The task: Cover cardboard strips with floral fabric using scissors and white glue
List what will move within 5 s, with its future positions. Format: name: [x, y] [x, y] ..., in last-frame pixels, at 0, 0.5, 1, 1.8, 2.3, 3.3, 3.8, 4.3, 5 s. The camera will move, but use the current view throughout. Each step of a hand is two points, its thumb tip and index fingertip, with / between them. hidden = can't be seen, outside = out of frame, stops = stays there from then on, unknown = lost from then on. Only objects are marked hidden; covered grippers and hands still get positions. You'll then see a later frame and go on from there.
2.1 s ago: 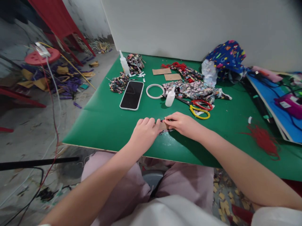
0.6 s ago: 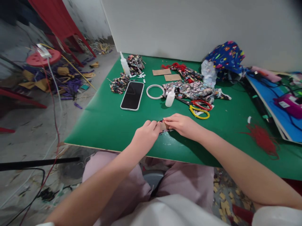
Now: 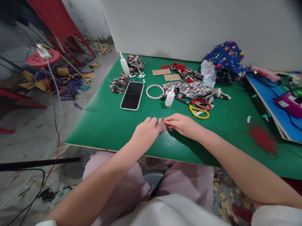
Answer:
cardboard strip with floral fabric: [163, 127] [163, 127] [164, 126] [161, 127] [160, 127] [158, 128] [158, 128] [157, 128] [168, 124]
left hand: [160, 129]/[161, 120] [160, 130]/[161, 122] [159, 130]/[161, 122] [160, 131]/[159, 125] [156, 134]/[156, 131] [156, 135]/[156, 123] [151, 138]/[152, 126] [147, 132]/[148, 127] [166, 132]/[167, 123]
right hand: [170, 126]/[164, 125] [170, 126]/[164, 125] [170, 126]/[161, 122] [170, 126]/[162, 124] [169, 126]/[162, 124] [170, 126]/[162, 124] [169, 126]/[162, 124] [170, 126]/[163, 123] [177, 120]/[173, 115]

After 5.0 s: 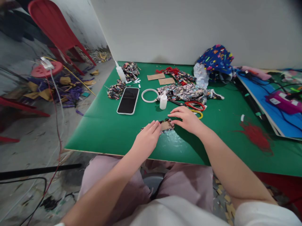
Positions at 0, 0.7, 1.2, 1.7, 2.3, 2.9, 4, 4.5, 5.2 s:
cardboard strip with floral fabric: [163, 126] [163, 126] [165, 125] [165, 126] [165, 126] [165, 126] [162, 124] [154, 129] [154, 130]
left hand: [160, 134]/[162, 125] [159, 131]/[162, 125] [159, 130]/[163, 123] [159, 130]/[163, 123] [160, 130]/[163, 124] [160, 130]/[163, 124] [162, 133]/[164, 126] [150, 135]/[148, 122] [148, 135]/[147, 129]
right hand: [171, 122]/[167, 117] [168, 128]/[168, 123] [169, 127]/[168, 121] [169, 127]/[168, 118] [169, 127]/[167, 121] [169, 127]/[166, 116] [169, 128]/[165, 128] [165, 129]/[161, 120] [163, 130]/[160, 126]

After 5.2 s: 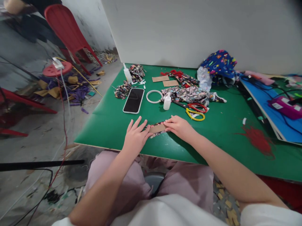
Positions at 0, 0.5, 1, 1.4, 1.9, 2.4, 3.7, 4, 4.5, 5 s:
cardboard strip with floral fabric: [157, 129] [157, 129] [161, 128] [163, 127] [163, 126] [165, 125] [165, 125] [166, 126] stops
left hand: [152, 133]/[151, 128] [152, 133]/[151, 129] [155, 130]/[154, 120] [157, 130]/[161, 120] [158, 127]/[159, 125] [159, 127]/[158, 125] [161, 126]/[162, 125] [161, 127]/[165, 124] stops
right hand: [166, 130]/[163, 125] [165, 130]/[165, 128] [176, 117]/[176, 117] [171, 123]/[168, 118] [170, 124]/[169, 123] [169, 128]/[165, 120] [170, 123]/[167, 122] [170, 123]/[167, 123] [171, 124]/[168, 122] [175, 125]/[171, 118]

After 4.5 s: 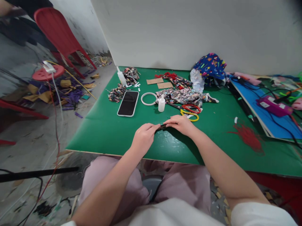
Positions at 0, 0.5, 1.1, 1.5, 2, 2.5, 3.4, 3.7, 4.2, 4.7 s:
cardboard strip with floral fabric: [161, 127] [163, 127] [160, 127] [159, 127] [160, 127] [155, 129] [156, 129] [156, 128] [161, 127] [162, 123]
left hand: [155, 129]/[160, 125] [155, 129]/[160, 125] [156, 129]/[159, 126] [158, 128]/[158, 126] [159, 128]/[159, 127] [147, 131]/[149, 124] [148, 131]/[150, 129] [148, 133]/[152, 124] [158, 129]/[160, 125] [159, 123]/[158, 122]
right hand: [166, 126]/[163, 124] [170, 127]/[166, 120] [161, 126]/[160, 126] [161, 126]/[160, 126] [164, 126]/[162, 125] [164, 126]/[162, 125] [164, 126]/[162, 125] [164, 125]/[163, 125] [167, 122]/[167, 122] [167, 120]/[168, 120]

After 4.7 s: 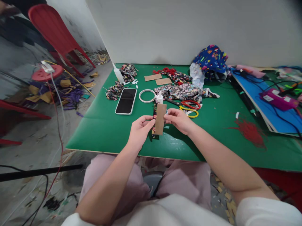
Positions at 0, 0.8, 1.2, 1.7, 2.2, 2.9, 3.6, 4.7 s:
cardboard strip with floral fabric: [159, 120] [156, 126] stops
left hand: [157, 120]/[155, 119] [149, 120]/[149, 116] [156, 130]/[158, 127] [161, 134]/[159, 127] [166, 138]/[161, 125] [168, 141]/[161, 126] [169, 146]/[164, 127] [170, 153]/[164, 128]
right hand: [164, 117]/[166, 117] [154, 119]/[155, 121] [153, 120]/[156, 119] [155, 117]/[157, 117] [158, 120]/[163, 119] [161, 116]/[166, 117] [161, 120]/[164, 116] [156, 120]/[160, 117]

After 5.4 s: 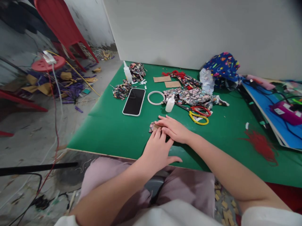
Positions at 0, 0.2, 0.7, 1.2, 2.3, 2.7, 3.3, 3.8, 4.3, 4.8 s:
small white glue bottle: [170, 104] [170, 104] [170, 104] [170, 104] [170, 104] [170, 104] [170, 104] [175, 99] [176, 113] [162, 112]
left hand: [180, 161]/[174, 134] [181, 162]/[173, 135] [180, 162]/[173, 135] [180, 160]/[174, 133] [182, 159]/[175, 133] [182, 159]/[177, 133] [187, 160]/[173, 134] stops
right hand: [162, 129]/[155, 125] [161, 129]/[156, 124] [160, 130]/[152, 124] [170, 126]/[160, 122] [184, 125]/[174, 125] [185, 116]/[179, 115] [167, 111]/[172, 100] [173, 104]/[175, 97] [173, 104]/[174, 109] [158, 104]/[161, 111]

